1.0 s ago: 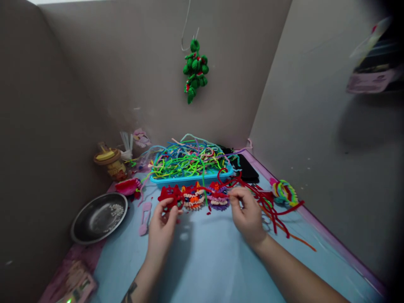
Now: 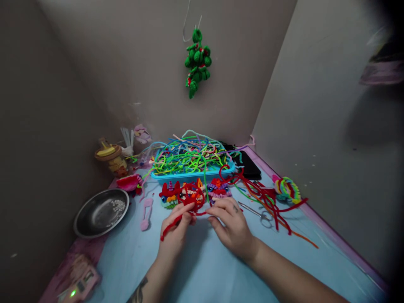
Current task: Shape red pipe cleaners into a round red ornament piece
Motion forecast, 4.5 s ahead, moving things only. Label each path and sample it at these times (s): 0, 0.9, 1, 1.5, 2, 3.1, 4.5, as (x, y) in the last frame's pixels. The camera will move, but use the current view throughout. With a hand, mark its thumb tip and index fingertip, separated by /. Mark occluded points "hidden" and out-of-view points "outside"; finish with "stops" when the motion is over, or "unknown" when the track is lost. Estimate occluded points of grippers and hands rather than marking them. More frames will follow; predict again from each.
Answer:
round red pipe cleaner ornament: (193, 201) (204, 222) stops
left hand: (189, 211)/(193, 205) (201, 215)/(201, 210) (194, 214)/(194, 206) (204, 221)/(204, 218) (201, 221)/(201, 223) (194, 217)/(193, 216) (186, 208)/(187, 213)
right hand: (213, 217)/(206, 213) (227, 196)/(226, 202) (227, 196)/(226, 201) (209, 219)/(204, 220) (207, 217)/(209, 224) (203, 217)/(200, 219) (215, 208)/(207, 197)

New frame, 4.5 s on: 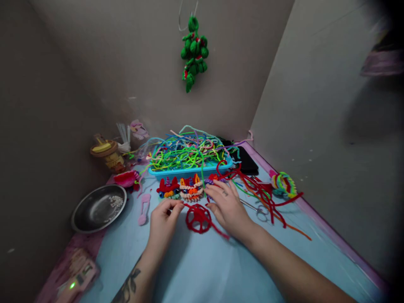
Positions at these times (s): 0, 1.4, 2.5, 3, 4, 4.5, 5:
round red pipe cleaner ornament: (198, 218) (198, 212) (194, 204) stops
left hand: (182, 204)/(183, 208) (198, 219)/(198, 221) (191, 208)/(188, 197) (189, 206)/(184, 196) (194, 209)/(186, 202) (195, 209)/(188, 203) (197, 211)/(195, 203)
right hand: (212, 203)/(203, 193) (205, 212)/(208, 220) (207, 206)/(202, 205) (208, 210)/(201, 209) (204, 208)/(204, 211) stops

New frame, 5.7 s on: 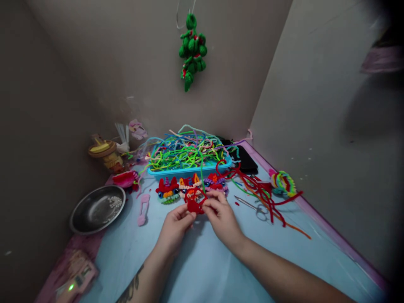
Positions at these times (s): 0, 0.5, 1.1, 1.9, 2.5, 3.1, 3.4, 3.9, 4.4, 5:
left hand: (200, 213)/(200, 208) (199, 214)/(200, 210) (201, 214)/(202, 210) (199, 213)/(199, 205) (200, 212)/(199, 206) (200, 214)/(199, 207) (201, 214)/(201, 206) (199, 214)/(194, 207) (200, 215)/(195, 209) (194, 207)/(190, 207)
right hand: (206, 206)/(202, 211) (205, 208)/(202, 213) (205, 208)/(202, 214) (207, 206)/(203, 212) (208, 205)/(204, 210) (206, 206)/(204, 213) (205, 208)/(202, 215) (198, 214)/(199, 214) (202, 210)/(202, 215) (203, 210)/(199, 213)

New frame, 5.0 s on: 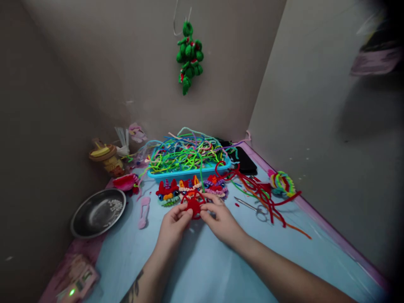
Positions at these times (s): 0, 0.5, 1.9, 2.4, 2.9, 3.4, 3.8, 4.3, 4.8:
left hand: (194, 209)/(191, 208) (197, 215)/(195, 201) (197, 216)/(198, 208) (193, 209)/(188, 197) (192, 211)/(193, 203) (193, 212)/(193, 209) (195, 216)/(194, 214) (191, 210)/(186, 207) (194, 210)/(184, 201)

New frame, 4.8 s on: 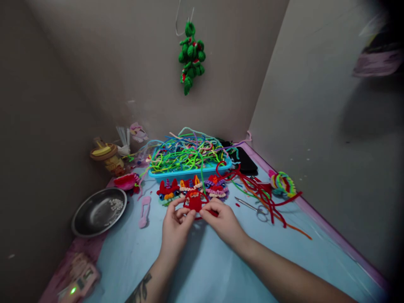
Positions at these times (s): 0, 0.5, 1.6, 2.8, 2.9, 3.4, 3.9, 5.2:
round red pipe cleaner ornament: (195, 203) (195, 203) (196, 204) (194, 204) (193, 203) (184, 201) (189, 204) (196, 206)
left hand: (195, 210)/(185, 200) (195, 208)/(186, 197) (192, 210)/(180, 206) (198, 213)/(197, 206) (198, 213)/(198, 209) (184, 204)/(182, 199) (189, 206)/(188, 202) (194, 210)/(194, 205)
right hand: (201, 211)/(202, 218) (202, 213)/(202, 218) (199, 220)/(201, 226) (201, 212)/(200, 218) (201, 212)/(200, 216) (208, 205)/(203, 205) (210, 208)/(205, 209) (204, 213)/(202, 215)

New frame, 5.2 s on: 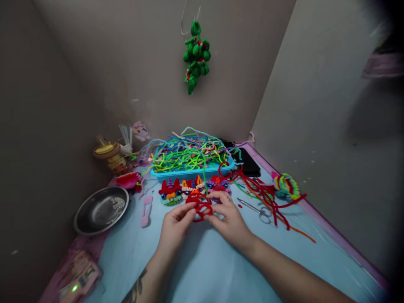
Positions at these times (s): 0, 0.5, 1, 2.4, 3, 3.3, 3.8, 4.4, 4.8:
left hand: (197, 210)/(196, 205) (198, 210)/(199, 205) (201, 212)/(198, 201) (201, 212)/(200, 202) (203, 213)/(197, 197) (206, 215)/(201, 199) (199, 210)/(199, 200) (202, 216)/(195, 201) (198, 213)/(192, 198)
right hand: (207, 213)/(205, 215) (200, 227)/(198, 207) (202, 216)/(202, 200) (210, 203)/(211, 213) (213, 212)/(205, 209) (207, 215)/(201, 211) (209, 219)/(201, 220) (207, 227)/(196, 227) (208, 239)/(195, 241)

